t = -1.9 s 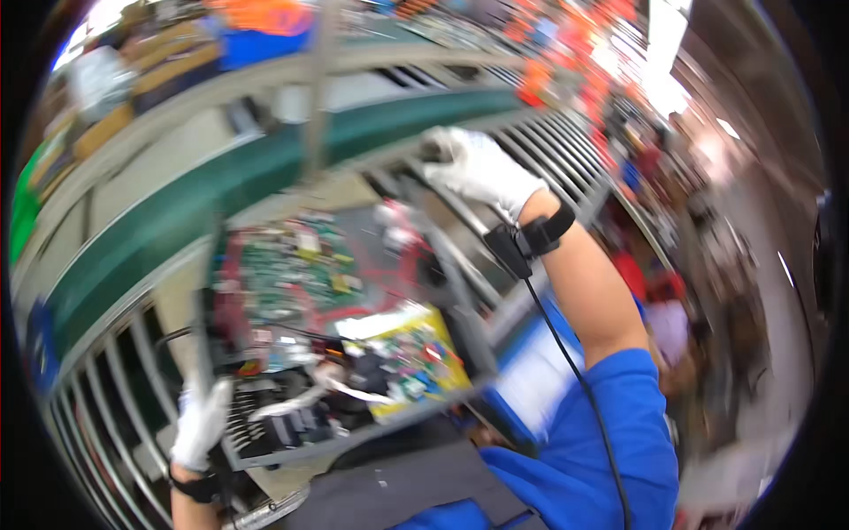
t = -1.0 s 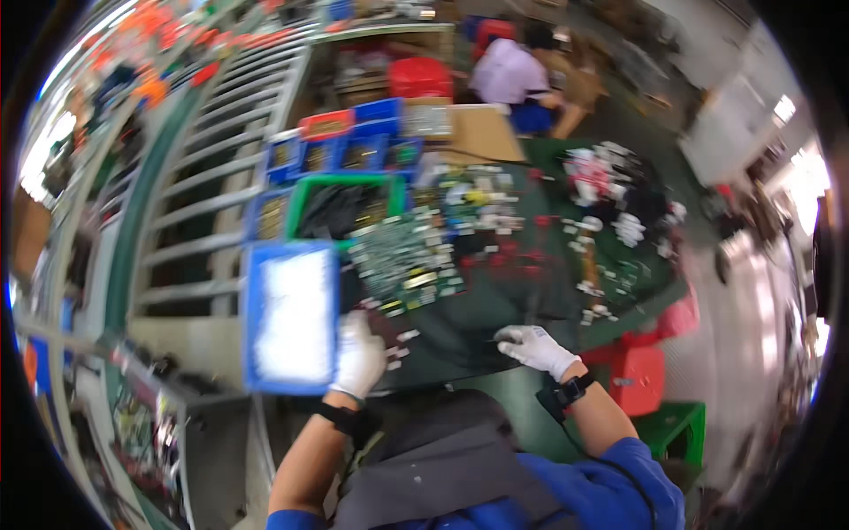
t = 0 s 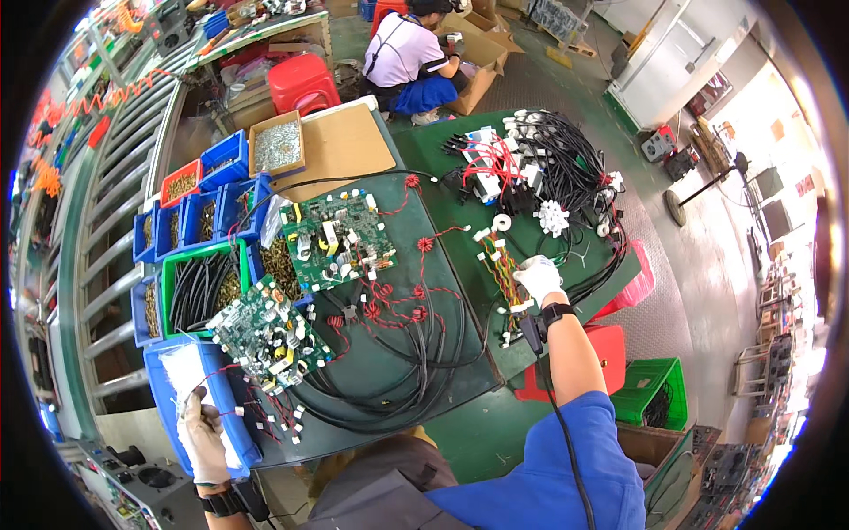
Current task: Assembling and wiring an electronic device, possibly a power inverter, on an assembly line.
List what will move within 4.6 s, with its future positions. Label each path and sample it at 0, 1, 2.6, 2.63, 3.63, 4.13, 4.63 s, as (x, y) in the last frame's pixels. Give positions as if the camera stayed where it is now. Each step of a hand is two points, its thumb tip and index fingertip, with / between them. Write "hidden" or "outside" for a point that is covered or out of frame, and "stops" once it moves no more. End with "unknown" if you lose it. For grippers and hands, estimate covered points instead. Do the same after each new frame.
thin red and black twisted wire: (210, 378) outside hidden hidden hidden hidden hidden
yellow, red and black twisted wire harness: (515, 278) outside (144, 493) (145, 492) hidden (135, 495) (124, 494)
left hand: (190, 395)/(202, 390) outside unknown
right hand: (514, 273)/(521, 271) (206, 520)/(201, 511) (146, 496)/(145, 497) (147, 495)/(146, 497) unknown

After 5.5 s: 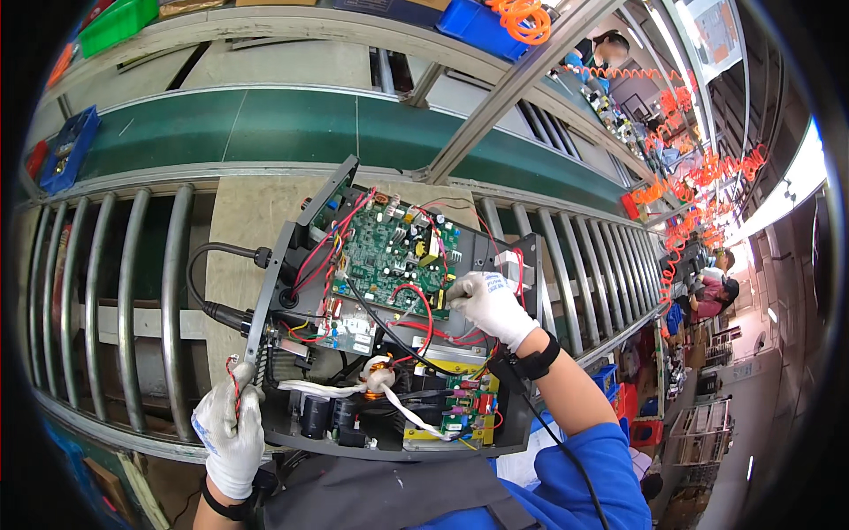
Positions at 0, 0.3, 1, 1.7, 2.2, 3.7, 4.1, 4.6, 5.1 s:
thin red and black twisted wire: (236, 387) (224, 378) (397, 468) (334, 400) (370, 422) (377, 359) (387, 364) (399, 353) (395, 390)
yellow, red and black twisted wire harness: (492, 350) (489, 337) (492, 324) stops
left hand: (245, 394)/(244, 371) (232, 382)/(238, 351) (376, 487)/(378, 451) (307, 407)/(304, 385) (293, 407)/(296, 396) (270, 394)/(269, 369) (274, 397)/(269, 369) (265, 384)/(267, 366) (310, 421)/(311, 400)
right hand: (453, 307)/(450, 301) (454, 305)/(450, 300) (396, 425)/(365, 400) (336, 419)/(318, 396) (577, 460)/(475, 439) (390, 297)/(392, 289) (394, 296)/(393, 294) (380, 280)/(375, 275) (414, 357)/(398, 348)

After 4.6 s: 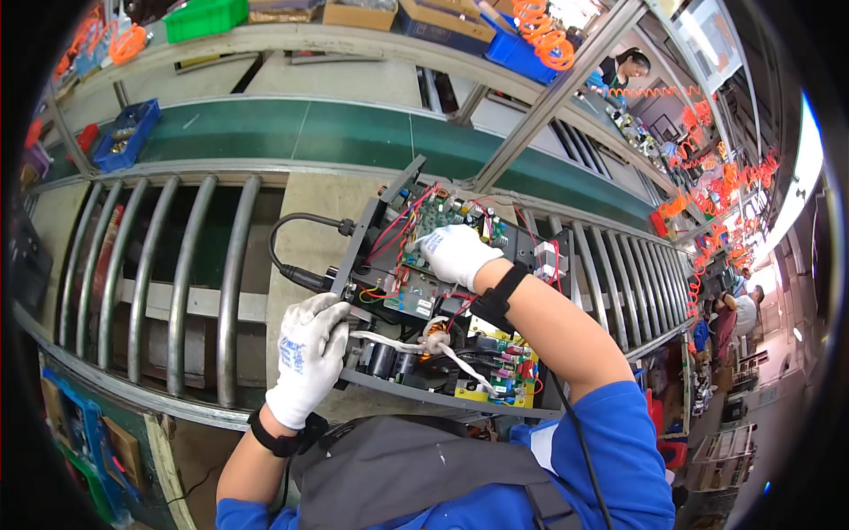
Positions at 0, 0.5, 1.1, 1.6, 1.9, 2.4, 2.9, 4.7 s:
open grey welding machine chassis: (444, 298) (444, 298) (444, 298) (444, 298) (444, 298) (444, 298) (444, 298) (418, 311)
thin red and black twisted wire: (456, 315) (462, 342) (431, 334) (445, 307) (428, 306) (424, 308) (425, 307) (429, 401)
left hand: (339, 330)/(345, 312) (381, 359)/(387, 335) (421, 348)/(406, 327) (370, 342)/(377, 324) (362, 347)/(368, 328) (364, 346)/(370, 326) (358, 348)/(369, 326) (324, 395)/(286, 348)
right hand: (440, 259)/(435, 256) (474, 306)/(460, 302) (430, 324)/(414, 317) (441, 376)/(436, 372) (442, 386)/(439, 383) (438, 385)/(429, 383) (440, 388)/(435, 389) (574, 199)/(578, 208)

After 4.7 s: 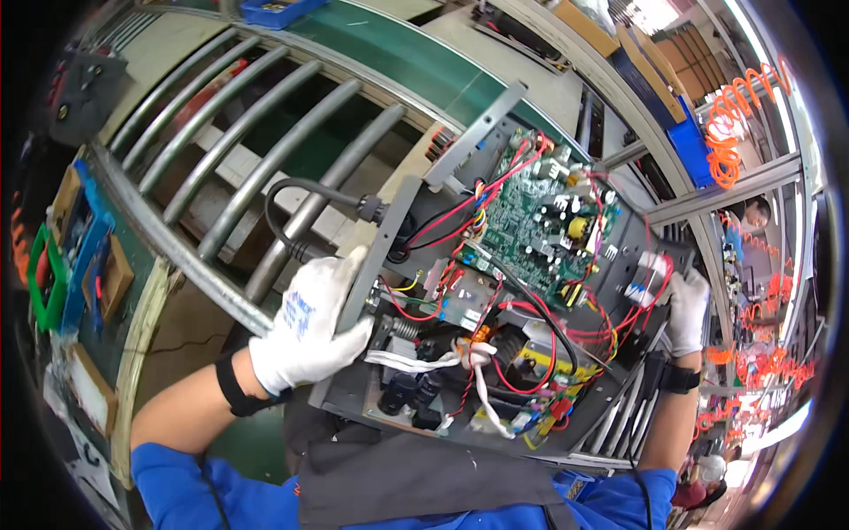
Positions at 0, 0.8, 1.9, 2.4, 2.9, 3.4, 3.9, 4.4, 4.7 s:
open grey welding machine chassis: (497, 298) (437, 270) stops
left hand: (362, 324)/(356, 252) (276, 306)/(273, 252) (290, 247)/(291, 260) (311, 332)/(331, 348) (303, 311)/(314, 314) (245, 248)/(257, 243) (243, 230)/(256, 223) (247, 261)/(259, 252) (249, 280)/(260, 270)
right hand: (675, 276)/(674, 287) (670, 381)/(683, 351) outside/(532, 517) (466, 485)/(472, 475) (409, 443)/(409, 422) (418, 436)/(409, 422) (328, 380)/(331, 374) (322, 383)/(318, 377) (316, 384)/(316, 375)

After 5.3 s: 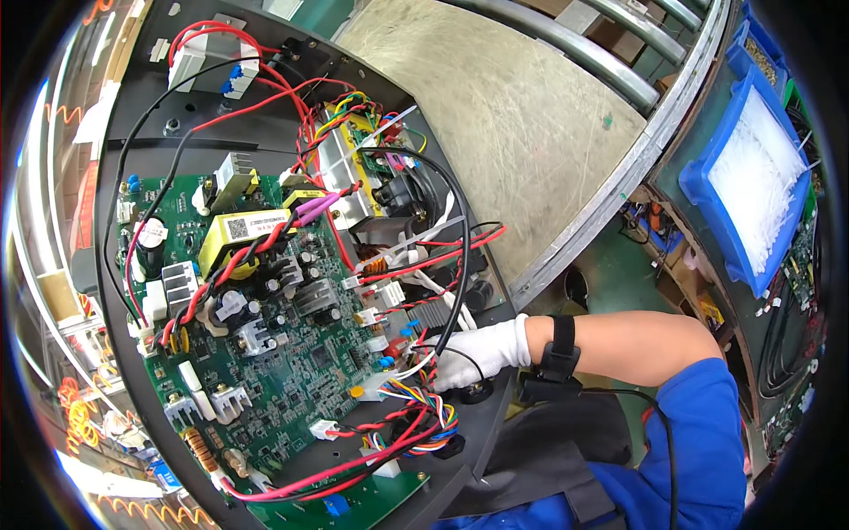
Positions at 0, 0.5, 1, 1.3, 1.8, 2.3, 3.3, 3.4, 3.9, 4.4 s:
open grey welding machine chassis: (292, 265) (292, 265) (292, 265) (292, 265) (292, 265) (292, 265) (212, 277) (223, 275) (368, 340) (368, 340)
left hand: (352, 410)/(349, 395) (352, 421)/(347, 406) (343, 431)/(336, 415) (299, 439)/(283, 423) (265, 470)/(236, 444) (285, 465)/(276, 438) (265, 370)/(248, 353) (254, 345)/(249, 323) (264, 290)/(251, 281) (755, 414)/(758, 405)
right hand: (424, 386)/(433, 388) (424, 384)/(428, 376) (520, 316)/(509, 329) (493, 329)/(467, 312) (413, 328)/(409, 324) (398, 327)/(410, 329) outside outside (569, 365)/(575, 339) (737, 417)/(738, 401)

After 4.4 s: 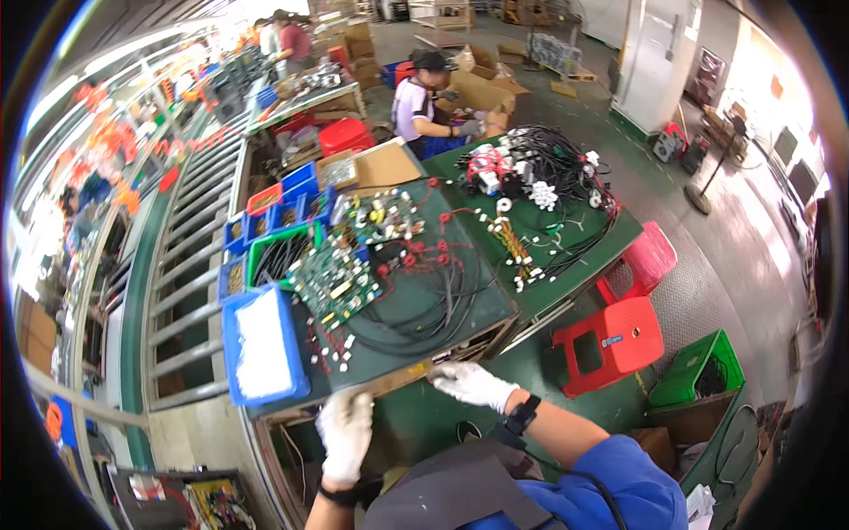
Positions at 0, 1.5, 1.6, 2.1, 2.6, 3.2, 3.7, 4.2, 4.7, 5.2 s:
black cable with red end leads: (581, 249) (601, 201) (594, 183) (491, 194) (303, 510) (120, 425) (133, 471) (124, 502) (132, 510) outside
black cable with red wire coil: hidden (280, 143) (284, 158) (507, 304) outside (194, 521) (175, 519) outside outside outside
left hand: (363, 400)/(361, 396) (233, 130)/(222, 131) (248, 120)/(229, 120) (512, 279)/(475, 258) outside (144, 513)/(142, 511) (141, 513)/(138, 512) unknown
right hand: (437, 385)/(433, 378) (611, 172)/(607, 177) (611, 143)/(605, 147) (497, 77)/(478, 70) (272, 518)/(271, 523) (100, 370)/(109, 389) (139, 434)/(147, 447) (129, 409)/(137, 424) (130, 444)/(113, 442) (118, 434)/(106, 427)

